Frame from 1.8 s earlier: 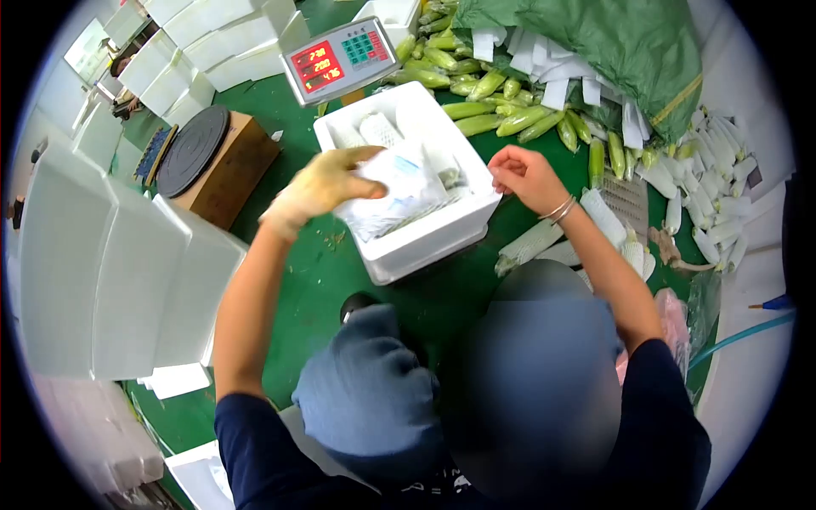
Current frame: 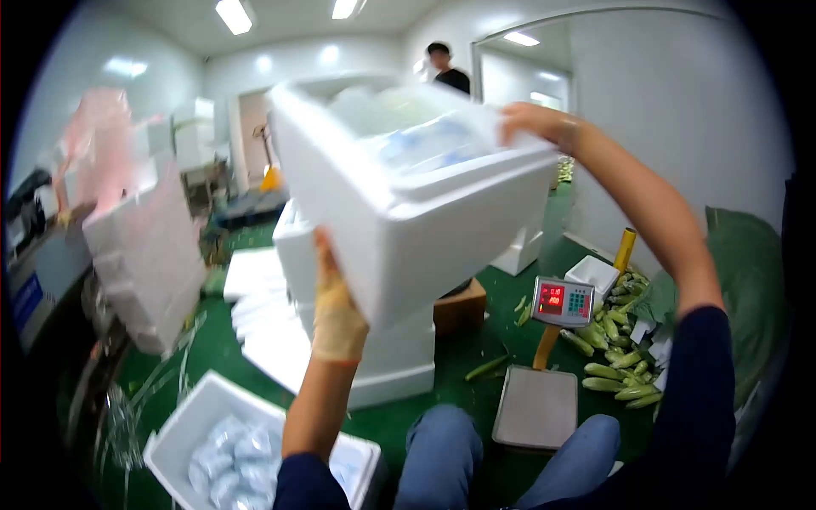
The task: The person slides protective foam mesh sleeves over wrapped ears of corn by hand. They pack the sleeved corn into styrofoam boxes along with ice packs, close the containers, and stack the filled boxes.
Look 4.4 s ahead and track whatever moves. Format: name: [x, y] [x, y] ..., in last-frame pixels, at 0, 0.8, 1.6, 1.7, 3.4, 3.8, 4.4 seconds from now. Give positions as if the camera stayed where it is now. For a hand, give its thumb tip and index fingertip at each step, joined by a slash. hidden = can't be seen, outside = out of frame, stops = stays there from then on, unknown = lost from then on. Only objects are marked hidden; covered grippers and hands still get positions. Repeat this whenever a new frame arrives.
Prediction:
white styrofoam box: [414, 191] [346, 183] [347, 174] [347, 172] hidden hidden [433, 212]
left hand: [334, 245]/[361, 218] [303, 232]/[303, 236] [284, 197]/[275, 198] [286, 197]/[274, 196] [617, 451]/[617, 449] [593, 429]/[589, 425] [569, 406]/[560, 407]
right hand: [505, 135]/[501, 140] [434, 131]/[426, 134] [417, 178]/[416, 163] [414, 178]/[415, 164] unknown

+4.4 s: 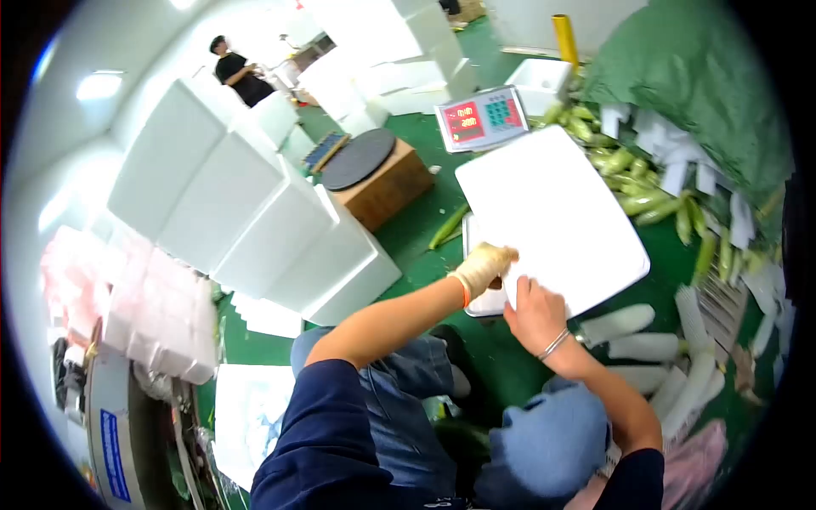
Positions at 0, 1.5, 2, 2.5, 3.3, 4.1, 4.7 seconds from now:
white styrofoam box: [555, 219] [517, 241] stops
corn ear in white mesh sleeve: [641, 347] [643, 352] [632, 359] [623, 345] stops
corn ear in white mesh sleeve: [656, 409] [656, 409] [656, 409] [656, 409] [665, 401] [669, 286] [508, 227]
corn ear in white mesh sleeve: [691, 392] [691, 392] [691, 392] [676, 427] [686, 438] [710, 343] [522, 200]
corn ear in white mesh sleeve: [705, 388] [705, 388] [705, 388] [705, 388] [705, 388] [697, 303] [631, 274]
left hand: [515, 257]/[509, 260] [622, 336]/[619, 311] [640, 330]/[631, 327] [634, 326]/[625, 322] [656, 429]/[643, 409] [652, 328]/[665, 299] [500, 228]/[494, 229]
right hand: [506, 306]/[520, 290] [641, 341]/[658, 356] [640, 359]/[666, 351] [662, 434]/[679, 435] [694, 425]/[700, 424] [717, 346]/[718, 324] [517, 225]/[542, 195]

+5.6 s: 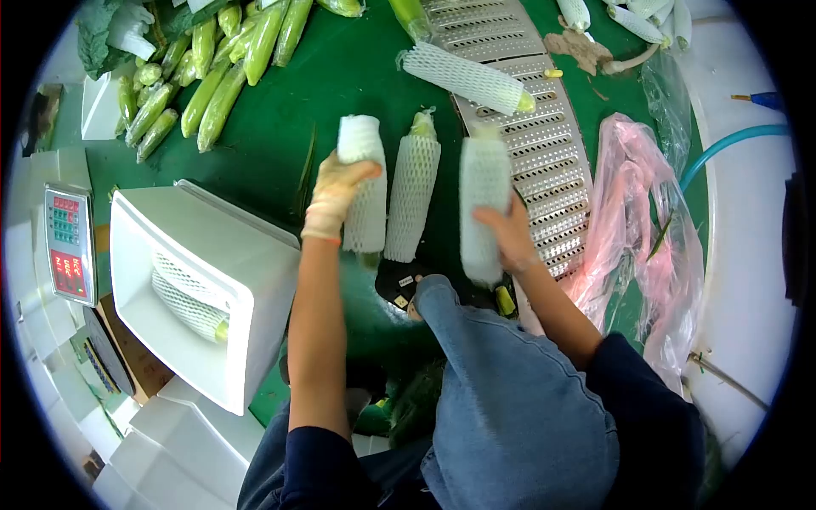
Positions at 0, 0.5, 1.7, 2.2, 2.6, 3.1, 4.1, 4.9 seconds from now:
corn ear in white mesh sleeve: [363, 185] [443, 103] [151, 338] [151, 338] [151, 338] [147, 320] [108, 433] [186, 455]
corn ear in white mesh sleeve: [412, 191] [412, 191] [412, 191] [412, 191] [394, 190] [403, 167] [158, 332] [147, 439]
corn ear in white mesh sleeve: [485, 204] [493, 45] [166, 275] stops
corn ear in white mesh sleeve: [467, 78] [461, 75] [154, 314] stops
left hand: [376, 166]/[368, 155] [440, 89]/[435, 83] [115, 351]/[92, 340] [198, 445]/[189, 434] [166, 410]/[149, 394] [212, 347]/[156, 316] [131, 470]/[108, 454] [263, 479]/[183, 454]
right hand: [476, 210]/[485, 189] [485, 41]/[487, 42] [107, 291]/[71, 287] [449, 256]/[437, 229] [405, 219]/[365, 209] [391, 148]/[384, 136] [146, 345]/[139, 293] [189, 358]/[203, 341]

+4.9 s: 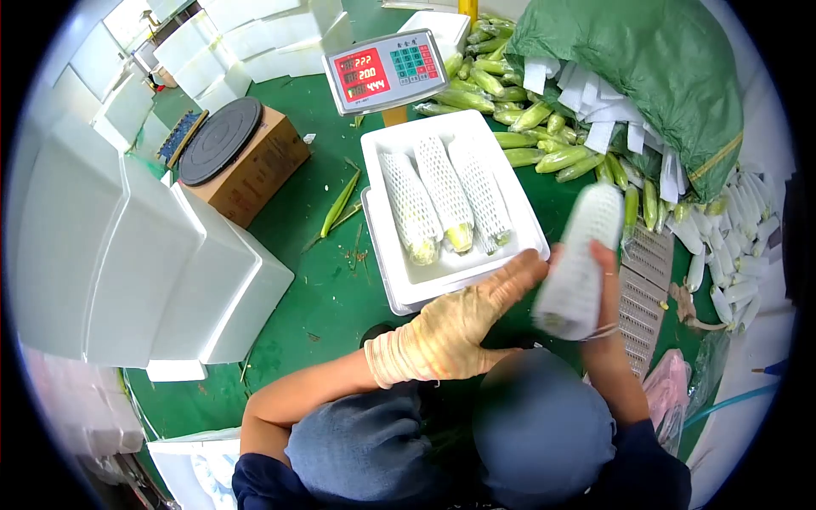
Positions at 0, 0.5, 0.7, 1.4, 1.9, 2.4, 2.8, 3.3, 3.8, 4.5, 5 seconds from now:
white styrofoam box: [453, 207] [453, 209] [437, 235] [428, 240] stops
corn ear in white mesh sleeve: [580, 261] [607, 363] [609, 373] [629, 370] [630, 347] [648, 322] stops
corn ear in white mesh sleeve: [409, 207] [409, 207] [409, 207] [375, 213] [582, 145] [595, 265] [541, 301] stops
plastic-wrapped green corn ear: [630, 213] [630, 213] [630, 213] [630, 213] [630, 213] [630, 213] [626, 208] [613, 232] [596, 258] stops
plastic-wrapped green corn ear: hidden hidden hidden hidden hidden [576, 158] [572, 158] [558, 200] [549, 222] stops
plastic-wrapped green corn ear: hidden hidden hidden hidden hidden [574, 163] [574, 163] [581, 171] [593, 228] stops
white foam mesh sleeve: hidden hidden hidden hidden hidden hidden hidden hidden hidden [636, 237] [608, 268]
white foam mesh sleeve: hidden hidden hidden hidden hidden hidden hidden hidden hidden [573, 181] [563, 194]
left hand: [512, 345]/[532, 263] [448, 305]/[431, 289] [422, 343]/[415, 321] [366, 222]/[370, 199] [564, 128]/[564, 126] [593, 279]/[590, 264] [586, 168]/[580, 151] [573, 195]/[562, 187] [567, 154]/[563, 133] [589, 202]/[582, 192] [611, 238]/[611, 235]
right hand: [595, 242]/[563, 246] [599, 371]/[610, 365] [597, 389]/[615, 380] [614, 388]/[624, 384] [625, 361]/[640, 357] [650, 299]/[670, 283] [619, 226]/[639, 207] [577, 162]/[593, 172] [627, 149]/[641, 144] [660, 242]/[661, 222] [622, 252]/[625, 236]

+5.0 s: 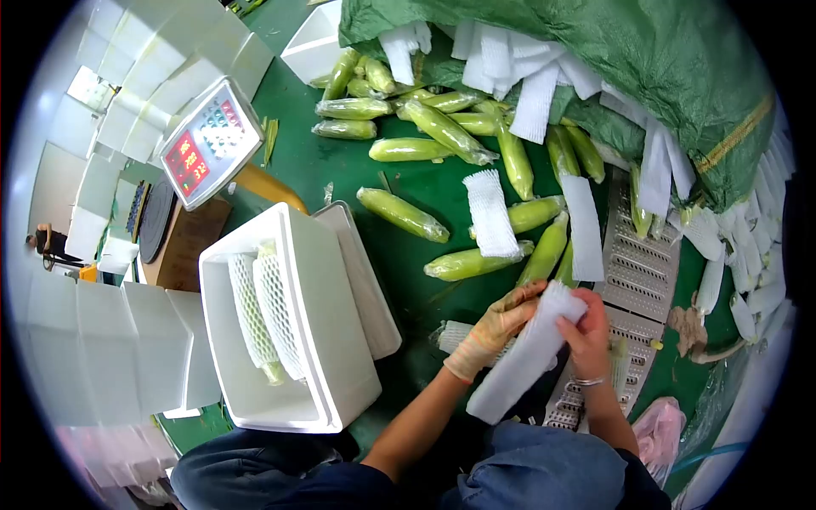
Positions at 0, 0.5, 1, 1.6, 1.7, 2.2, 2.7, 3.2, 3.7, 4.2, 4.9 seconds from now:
white foam mesh sleeve: [525, 353] [516, 373] [610, 326] hidden hidden hidden hidden hidden hidden hidden hidden
large green woven sack: [637, 70] [637, 70] [637, 70] [639, 6] outside outside outside outside [525, 1] [520, 1] outside
left hand: [534, 308]/[543, 294] [539, 333]/[543, 313] [620, 271]/[622, 264] outside outside outside outside outside [473, 10]/outside [476, 10]/outside [450, 0]/outside
right hand: [558, 324]/[569, 295] [546, 325]/[545, 319] [658, 271]/[667, 266] [607, 41]/[605, 26] [608, 106]/[618, 70] [629, 212]/[646, 201] [684, 108]/[696, 92] [664, 178]/[680, 156] [676, 169]/[694, 162] [652, 131]/[665, 131] [578, 157]/[594, 144]

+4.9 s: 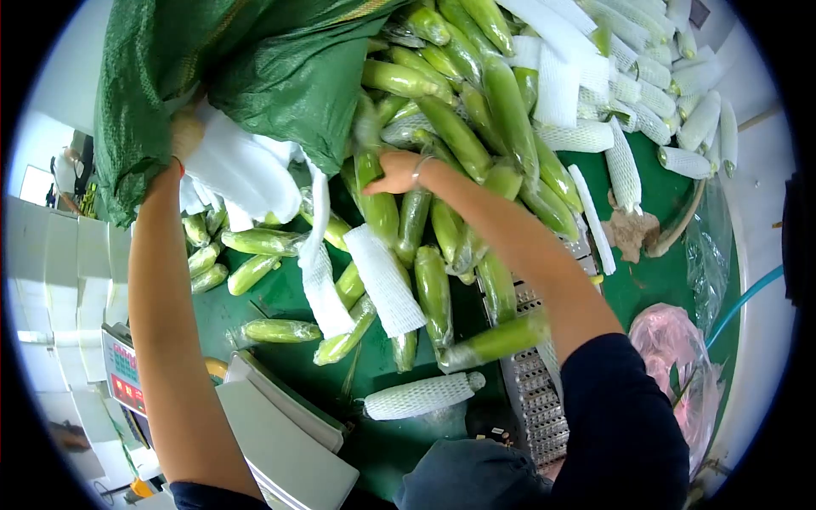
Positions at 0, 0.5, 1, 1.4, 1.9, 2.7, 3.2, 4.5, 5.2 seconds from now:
plastic-wrapped green corn ear: hidden hidden [478, 303] [448, 404] [456, 375] [464, 356] [408, 400] [230, 496] [230, 496]
white foam mesh sleeve: hidden hidden [458, 438] [488, 480] [487, 422] [468, 345] [400, 382] [225, 488] [225, 488]
large green woven sack: [223, 70] [238, 82] [77, 374] stops
left hand: [184, 129]/[185, 107] [196, 149]/[195, 127] [418, 406]/[422, 370] [436, 481]/[437, 466] [473, 412]/[452, 404] [423, 344]/[422, 340] [387, 435]/[394, 399] outside outside
right hand: [364, 188]/[385, 150] [436, 152]/[455, 116] [471, 354]/[499, 321] [464, 451]/[473, 431] [499, 417]/[500, 406] [474, 354]/[469, 351] [434, 408]/[434, 407] [432, 490]/[446, 492] outside/[271, 500]

